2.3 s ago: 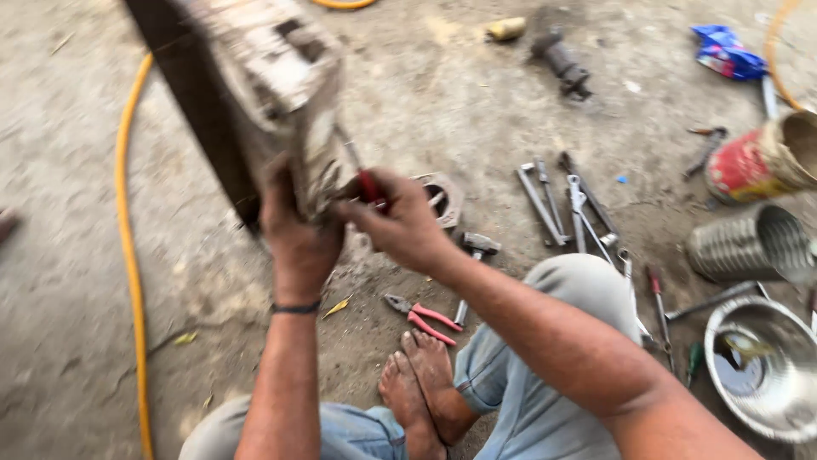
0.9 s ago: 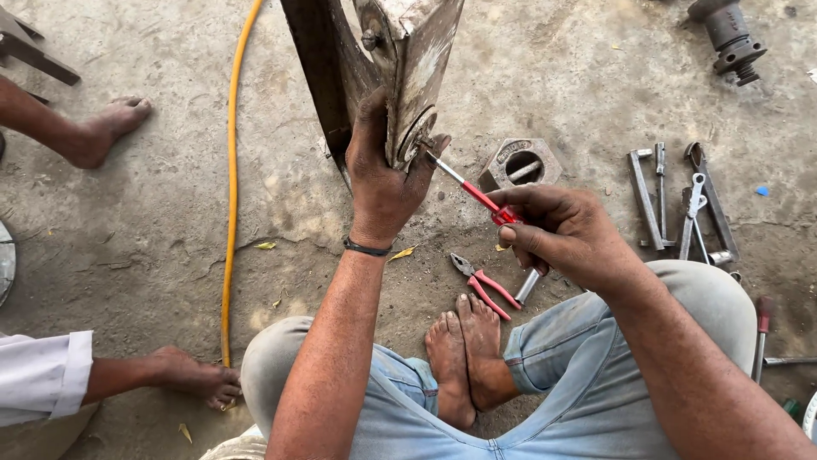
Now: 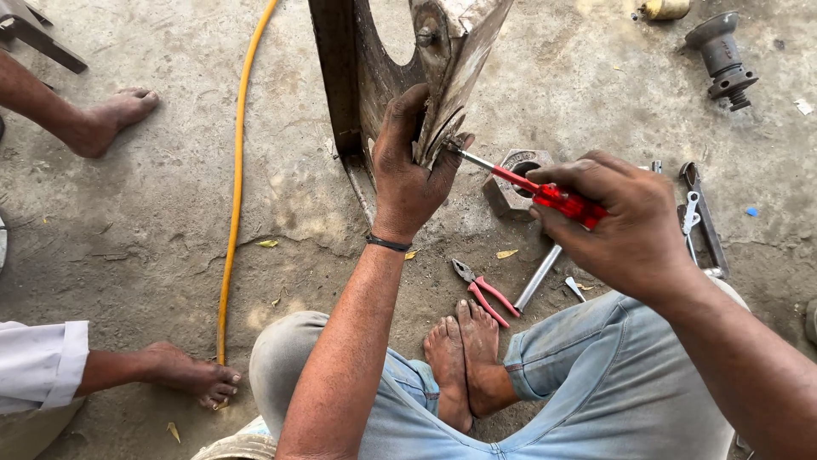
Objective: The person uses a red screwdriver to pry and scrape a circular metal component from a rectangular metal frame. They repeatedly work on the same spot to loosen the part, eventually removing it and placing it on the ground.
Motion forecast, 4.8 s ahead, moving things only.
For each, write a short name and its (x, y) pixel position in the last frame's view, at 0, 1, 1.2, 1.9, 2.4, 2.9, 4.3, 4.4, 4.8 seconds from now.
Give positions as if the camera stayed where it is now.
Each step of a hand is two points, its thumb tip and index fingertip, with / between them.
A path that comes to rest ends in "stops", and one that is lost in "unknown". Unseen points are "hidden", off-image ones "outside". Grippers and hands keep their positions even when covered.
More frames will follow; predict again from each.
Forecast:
rusty rectangular metal stove frame: (398, 83) (397, 88) (394, 81) (393, 89) (392, 86) (386, 8) (400, 19) (400, 23) (404, 41)
red screwdriver: (543, 193) (533, 196) (528, 177) (522, 191) (514, 170) (493, 174) (490, 137) (484, 143) (481, 148)
round metal dial cap: (446, 135) (449, 131) (447, 133) (448, 133) (447, 129) (426, 140) (449, 135) (449, 135) (456, 128)
left hand: (471, 137)/(432, 86) (469, 128)/(434, 81) (469, 129)/(436, 81) (469, 130)/(433, 82) (466, 129)/(432, 83) (450, 141)/(410, 102) (456, 134)/(426, 85) (454, 136)/(426, 87) (468, 138)/(437, 85)
right hand: (543, 210)/(541, 182) (540, 211)/(531, 183) (533, 197)/(531, 177) (530, 218)/(513, 179) (528, 187)/(513, 158) (522, 193)/(515, 173) (453, 147)/(463, 142) (456, 153)/(467, 147) (459, 152)/(471, 152)

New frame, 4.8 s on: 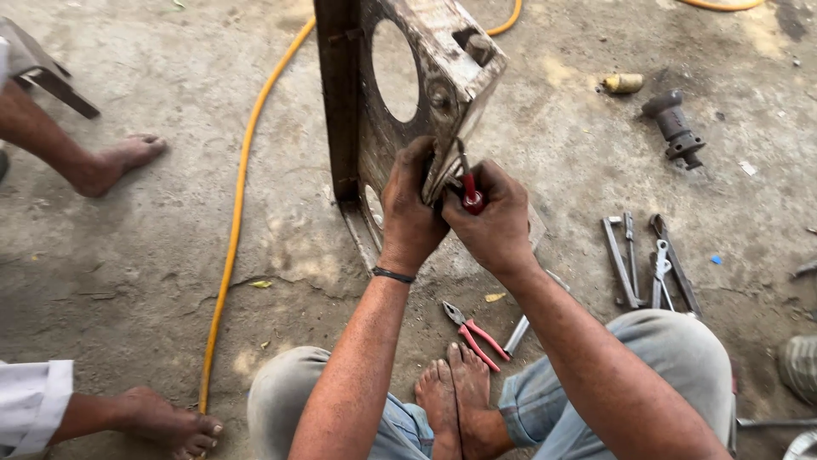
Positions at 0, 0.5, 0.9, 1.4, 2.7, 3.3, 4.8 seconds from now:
rusty rectangular metal stove frame: (402, 102) (405, 99) (405, 111) (403, 112) (394, 122) (382, 128) (384, 119)
red screwdriver: (470, 189) (516, 194) (526, 235) (515, 249) (521, 237) (501, 227) (458, 186)
right hand: (451, 193)/(461, 193) (490, 210)/(499, 192) (530, 245)/(531, 229) (531, 247)/(515, 253) (528, 247)/(514, 227) (507, 236)/(497, 225) (448, 192)/(459, 186)

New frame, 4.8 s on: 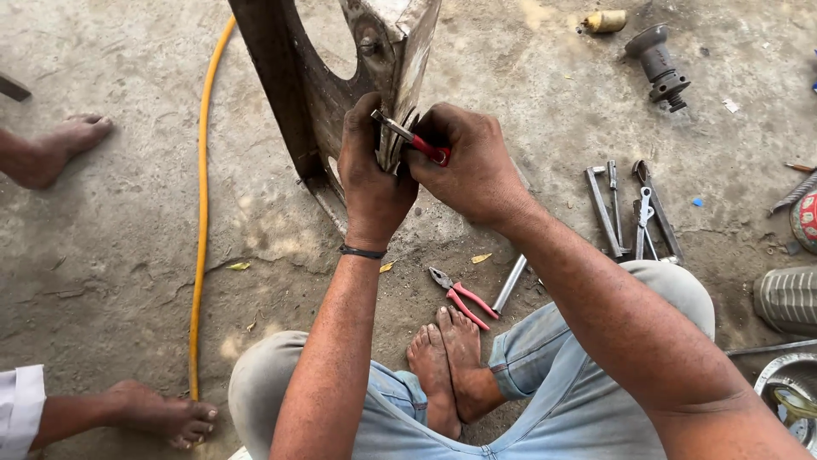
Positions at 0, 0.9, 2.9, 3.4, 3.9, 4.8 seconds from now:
rusty rectangular metal stove frame: (338, 77) (332, 87) hidden hidden (341, 126) (382, 185)
red screwdriver: (428, 149) (470, 161) outside (269, 254) (264, 269) (475, 207)
round metal dial cap: (402, 143) (436, 154) (292, 401) (299, 207) (282, 220) hidden
right hand: (417, 157)/(428, 150) (429, 160)/(457, 171) outside (268, 274)/(261, 268) (239, 274)/(231, 262) (471, 221)/(473, 215)

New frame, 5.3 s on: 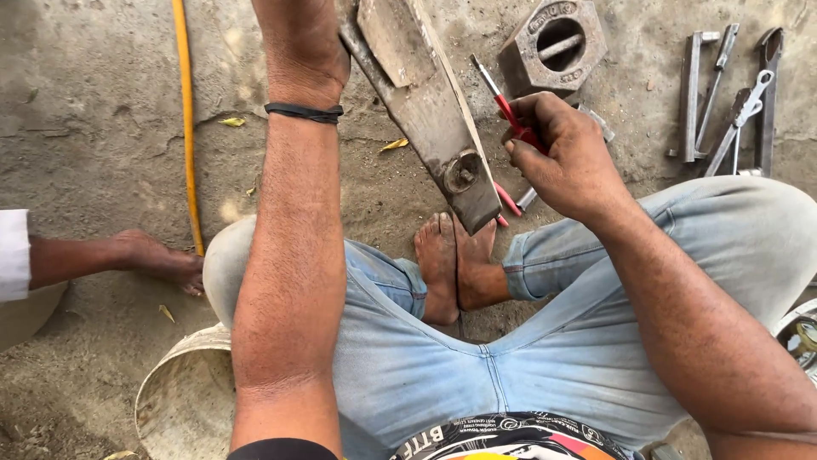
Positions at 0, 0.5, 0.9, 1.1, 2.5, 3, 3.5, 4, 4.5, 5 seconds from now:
rusty rectangular metal stove frame: (414, 71) (425, 73) (433, 74) (432, 75) hidden hidden hidden (430, 152) (424, 156) (424, 136)
red screwdriver: (514, 121) (516, 136) (507, 144) (503, 143) (508, 145) (538, 140) (503, 200) (522, 179) (529, 166) (523, 173)
right hand: (511, 143)/(512, 117) (499, 155)/(509, 122) (485, 173)/(503, 128) (483, 172)/(501, 131) (519, 169)/(500, 127) (539, 165)/(539, 146) (512, 209)/(503, 179) (534, 194)/(527, 173) (542, 173)/(539, 149) (543, 177)/(533, 156)

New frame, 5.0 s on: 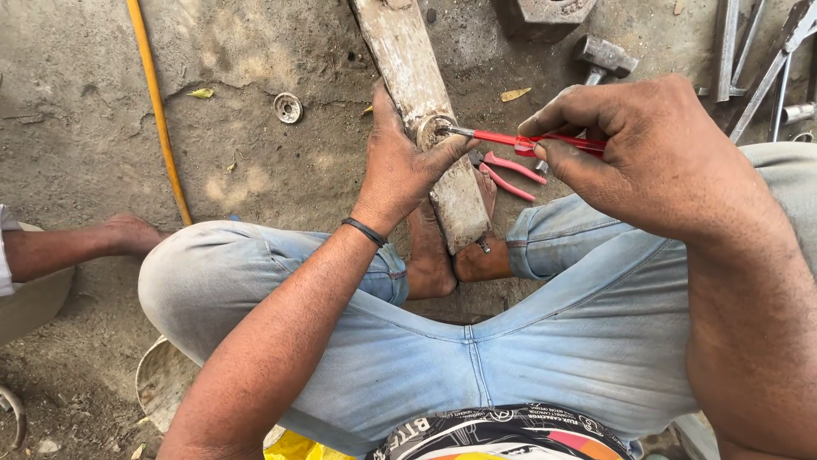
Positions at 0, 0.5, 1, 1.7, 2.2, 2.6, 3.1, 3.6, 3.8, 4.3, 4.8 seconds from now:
red screwdriver: (526, 144) (516, 148) (454, 88) (451, 117) (514, 129) (535, 122) (538, 119) (514, 111) (503, 116) (510, 121) (468, 102)
left hand: (471, 142)/(390, 69) (466, 142)/(386, 68) (463, 133)/(388, 73) (454, 137)/(387, 78) (471, 148)/(397, 76) (479, 142)/(398, 76) (477, 138)/(396, 77) (475, 133)/(401, 82) stops
right hand: (551, 150)/(540, 122) (534, 157)/(529, 134) (454, 8)/(456, 35) (598, 47)/(544, 109) (646, 78)/(587, 130) (683, 51)/(612, 113) (679, 55)/(617, 118) (652, 48)/(596, 106) (657, 60)/(587, 122) (670, 75)/(593, 129) (606, 49)/(548, 100)

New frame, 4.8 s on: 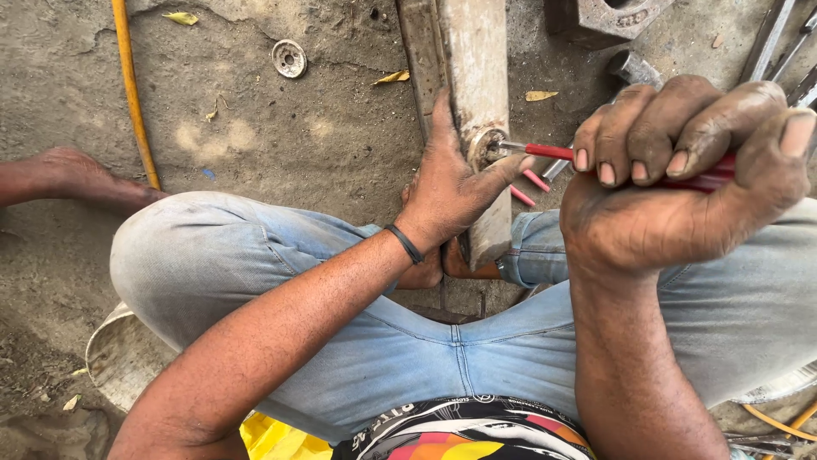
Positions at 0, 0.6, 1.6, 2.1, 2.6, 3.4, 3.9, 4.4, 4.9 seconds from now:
rusty rectangular metal stove frame: (466, 89) (472, 88) (470, 67) (461, 57) (462, 65) (463, 73) (466, 73) (463, 66) outside
red screwdriver: (572, 155) (596, 177) (621, 185) (596, 193) (604, 209) (595, 187) (596, 185) (613, 171) (652, 214)
left hand: (530, 165)/(458, 81) (528, 164)/(469, 81) (528, 159)/(470, 87) (508, 159)/(463, 90) (513, 157)/(460, 85) (523, 154)/(471, 88) (514, 158)/(474, 99) (514, 152)/(488, 105) (531, 157)/(510, 140)
right hand: (789, 164)/(669, 180) (814, 167)/(671, 198) outside/(703, 178) (765, 184)/(650, 221) (815, 231)/(648, 241) (797, 194)/(666, 215) (795, 142)/(664, 195) (816, 144)/(674, 183) outside/(688, 190)

